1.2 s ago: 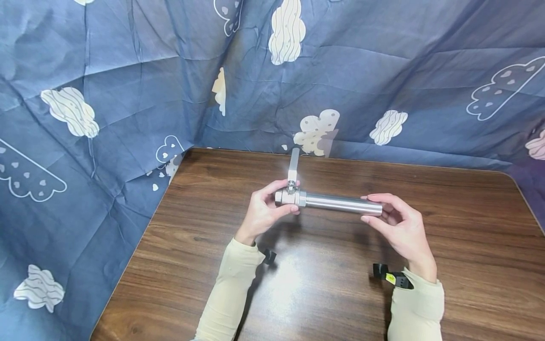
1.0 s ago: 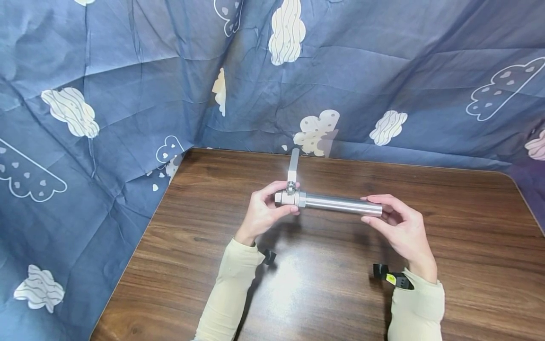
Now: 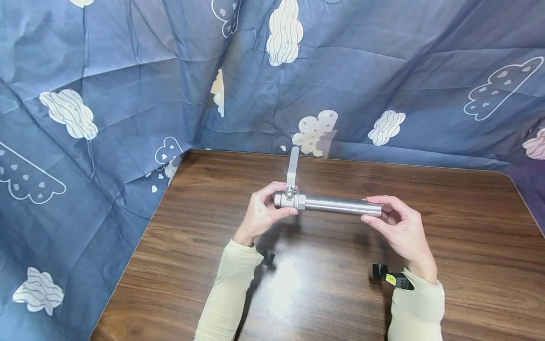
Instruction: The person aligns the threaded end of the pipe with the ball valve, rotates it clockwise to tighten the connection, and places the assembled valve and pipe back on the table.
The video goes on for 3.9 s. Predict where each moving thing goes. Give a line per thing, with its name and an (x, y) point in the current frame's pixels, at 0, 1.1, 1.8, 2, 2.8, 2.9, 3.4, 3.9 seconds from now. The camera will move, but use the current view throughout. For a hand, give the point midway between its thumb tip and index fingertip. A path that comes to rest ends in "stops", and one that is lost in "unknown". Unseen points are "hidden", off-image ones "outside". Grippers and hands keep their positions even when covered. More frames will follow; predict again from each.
metal ball valve with lever handle: (290, 197) (295, 202) (295, 210) stops
threaded steel pipe: (343, 206) (341, 208) (338, 217) stops
left hand: (303, 202) (306, 206) stops
right hand: (375, 210) (367, 211) (364, 218) stops

